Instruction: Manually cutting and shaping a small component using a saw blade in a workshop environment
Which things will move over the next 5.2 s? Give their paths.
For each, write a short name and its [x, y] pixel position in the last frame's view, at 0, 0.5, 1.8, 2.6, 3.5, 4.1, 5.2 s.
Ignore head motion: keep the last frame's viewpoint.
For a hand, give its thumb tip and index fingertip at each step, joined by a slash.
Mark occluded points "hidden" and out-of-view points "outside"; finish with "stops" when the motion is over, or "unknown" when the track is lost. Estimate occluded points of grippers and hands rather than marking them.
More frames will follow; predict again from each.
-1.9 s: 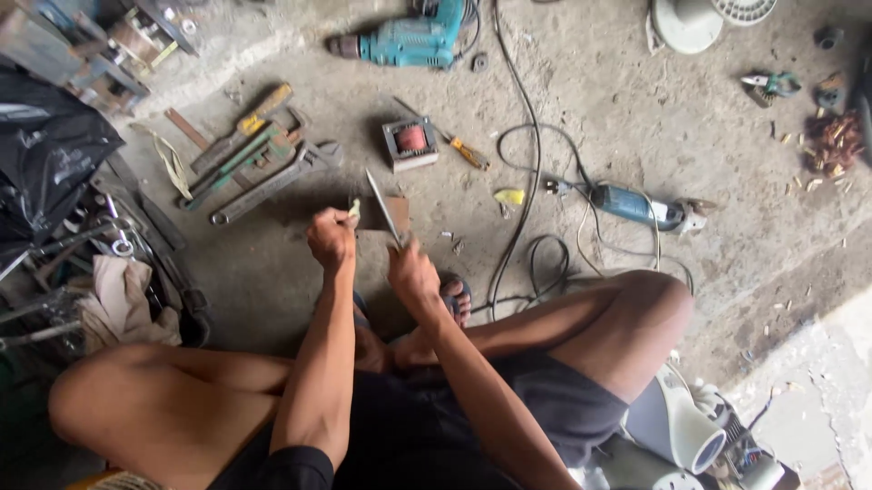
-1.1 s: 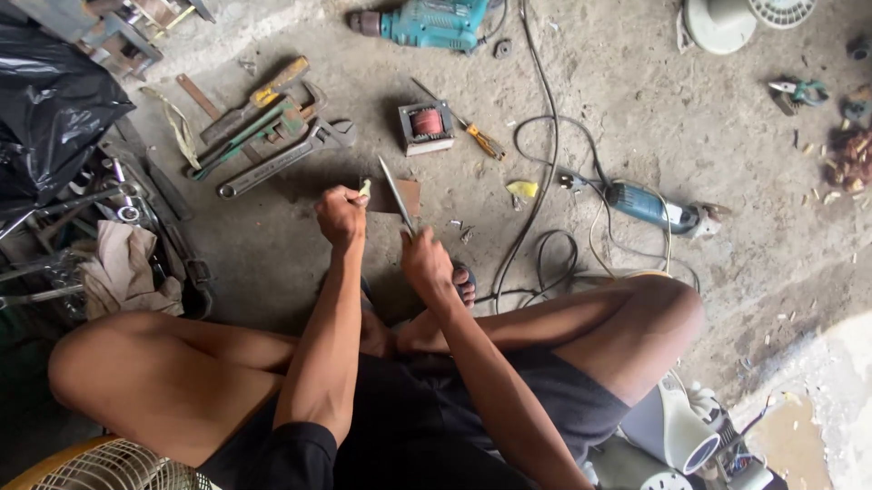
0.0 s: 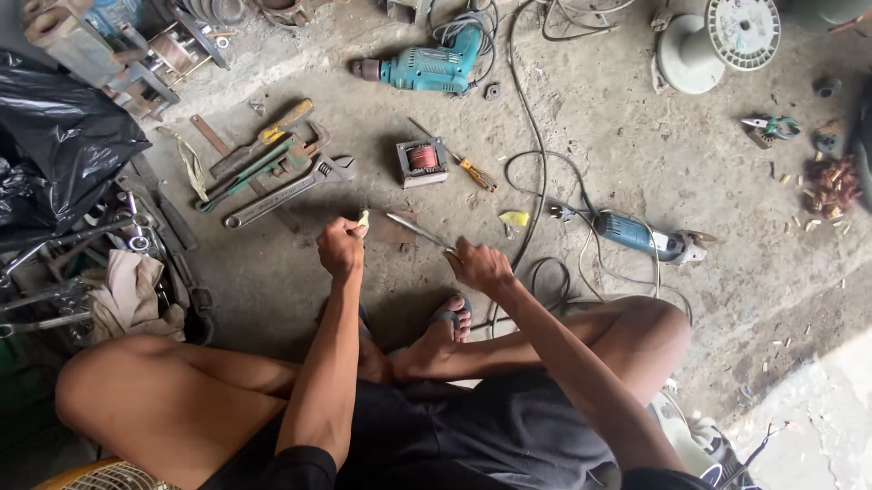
wire brush with yellow handle: [433, 238] [441, 241] [400, 218] [397, 225] [405, 230] [410, 234] [420, 242]
right hand: [449, 254]/[465, 252] [464, 257]/[475, 251] [426, 232]/[440, 221] [416, 244]/[428, 229] [417, 254]/[433, 255] [421, 258]/[436, 261] [433, 265]/[450, 268]

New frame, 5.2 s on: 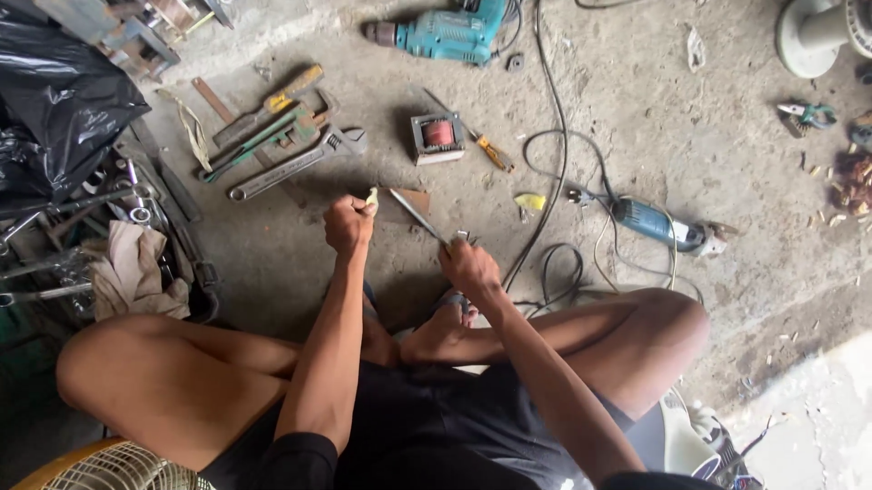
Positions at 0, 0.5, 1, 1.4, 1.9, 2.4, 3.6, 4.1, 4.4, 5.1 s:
wire brush with yellow handle: [428, 227] [442, 234] [438, 244] [411, 207] [402, 198] [430, 197] [491, 254] [487, 252] stops
small yellow paintbrush: [369, 201] [369, 204] [368, 205] [367, 204] [364, 201] [364, 196] [386, 197] [434, 221] [382, 190] [380, 187]
left hand: [370, 209]/[365, 207] [369, 212]/[365, 209] [367, 212]/[363, 210] [367, 210]/[363, 210] [365, 208]/[360, 208] [364, 203]/[360, 200] [387, 202]/[388, 196] [442, 241]/[440, 222] [388, 211]/[387, 187] [386, 206]/[382, 186]
right hand: [440, 253]/[458, 256] [447, 258]/[466, 265] [447, 260]/[462, 260] [419, 223]/[439, 233] [407, 219]/[427, 223] [432, 222]/[448, 234] [483, 276]/[488, 293] [484, 271]/[486, 291] stops

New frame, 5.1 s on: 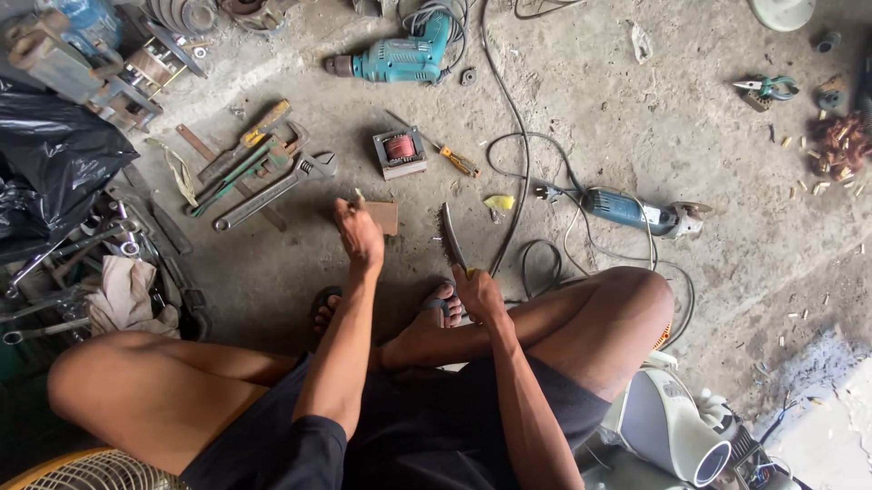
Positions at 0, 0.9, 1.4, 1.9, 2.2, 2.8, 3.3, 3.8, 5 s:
wire brush with yellow handle: [458, 253] [447, 246] [378, 248] [384, 226] [379, 241] [362, 226] [381, 244] [388, 235] [364, 209]
small yellow paintbrush: [358, 201] [364, 235] [343, 250] [351, 246] [337, 266] [308, 277] [307, 284] [312, 300] [318, 288]
left hand: [365, 218]/[361, 201] [364, 252]/[371, 232] [341, 254]/[350, 233] [348, 246]/[344, 230] [335, 263]/[343, 240] [300, 281]/[301, 269] [304, 284]/[299, 270] [305, 291]/[305, 280] [313, 287]/[310, 277]
right hand: [454, 268]/[462, 291] [453, 274]/[446, 253] [394, 264]/[412, 252] [392, 253]/[412, 247] [388, 254]/[406, 258] [373, 242]/[392, 244] [395, 259]/[414, 258] [386, 256]/[406, 262] [376, 229]/[395, 219]

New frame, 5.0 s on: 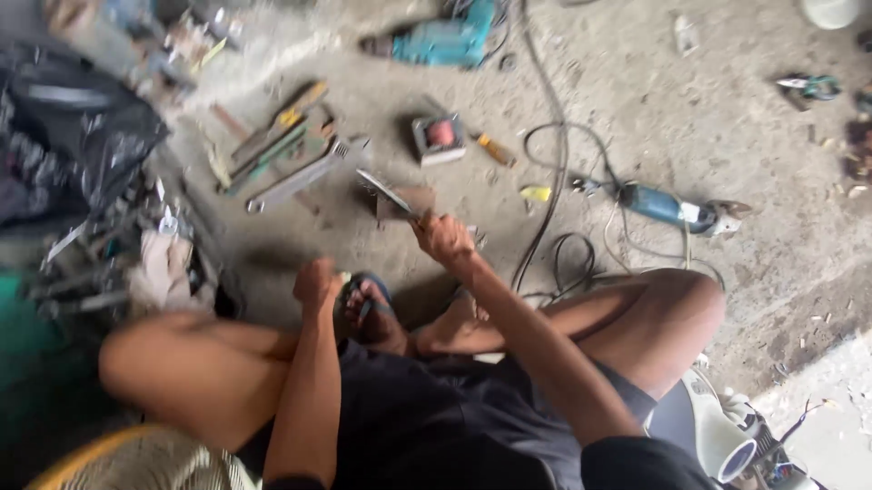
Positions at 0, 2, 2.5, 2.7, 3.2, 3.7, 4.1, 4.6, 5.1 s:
wire brush with yellow handle: [401, 203] hidden [450, 250] [428, 227] [451, 225] [453, 228] [402, 228] [448, 230] [426, 240]
small yellow paintbrush: [339, 280] hidden hidden hidden [342, 265] [335, 266] [342, 268] [344, 264] [335, 263]
right hand: [413, 224]/[432, 214] [443, 264]/[438, 255] [471, 255]/[487, 257] [455, 237]/[459, 233] [471, 231]/[493, 232] [469, 236]/[490, 235] [426, 235]/[447, 220] [464, 238]/[486, 234] [445, 245]/[467, 236]

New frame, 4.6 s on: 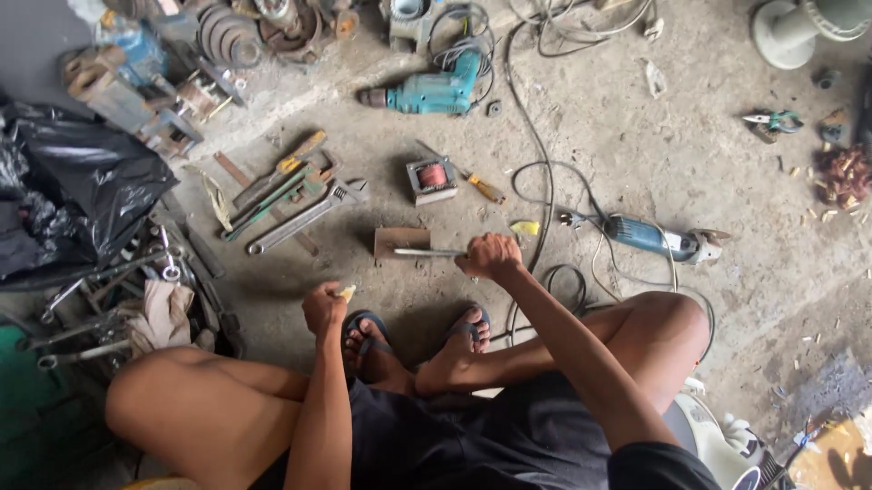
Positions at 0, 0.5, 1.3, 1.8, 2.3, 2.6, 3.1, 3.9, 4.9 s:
wire brush with yellow handle: [444, 253] [424, 264] [374, 245] [396, 242] [455, 251] [378, 250] [437, 253] [389, 240] [453, 266]
small yellow paintbrush: [345, 293] [336, 293] [339, 287] [344, 282] [346, 273] [343, 274] [330, 277] [331, 289] [334, 243]
left hand: [333, 297]/[337, 287] [326, 294]/[330, 284] [333, 296]/[335, 286] [340, 285]/[339, 278] [338, 276]/[343, 274] [339, 280]/[341, 284] [323, 277]/[325, 280] [333, 290]/[323, 284] [337, 247]/[321, 248]
right hand: [460, 260]/[481, 255] [443, 267]/[462, 257] [400, 254]/[416, 258] [422, 248]/[440, 242] [470, 257]/[491, 259] [407, 259]/[423, 256] [452, 263]/[477, 264] [411, 243]/[432, 238] [475, 277]/[492, 283]

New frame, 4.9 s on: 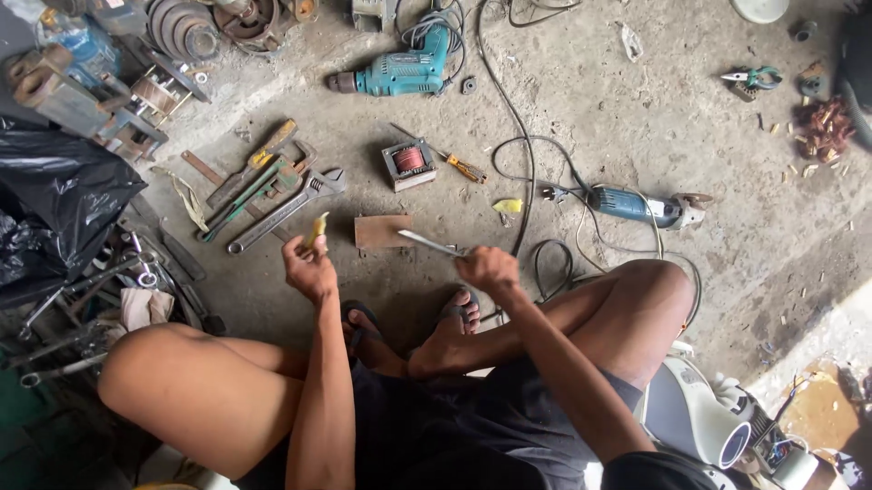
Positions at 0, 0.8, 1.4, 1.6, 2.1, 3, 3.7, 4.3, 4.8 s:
wire brush with yellow handle: [443, 248] [489, 232] [488, 230] [488, 228] [485, 230] [484, 233] [480, 233] [406, 246] [390, 234]
small yellow paintbrush: [319, 229] [406, 225] [380, 207] [429, 226] [393, 203] [399, 225] [356, 218] [310, 217] [301, 247]
left hand: [323, 233]/[306, 234] [410, 235]/[408, 237] [379, 213]/[380, 217] [425, 230]/[424, 231] [403, 216]/[401, 217] [396, 238]/[396, 238] [357, 231]/[355, 230] [304, 229]/[307, 227] [291, 254]/[294, 252]
right hand: [465, 259]/[483, 265] [489, 253]/[499, 267] [489, 250]/[499, 264] [493, 249]/[502, 264] [490, 249]/[502, 267] [487, 251]/[497, 269] [485, 252]/[496, 267] [420, 258]/[437, 270] [400, 246]/[419, 244]

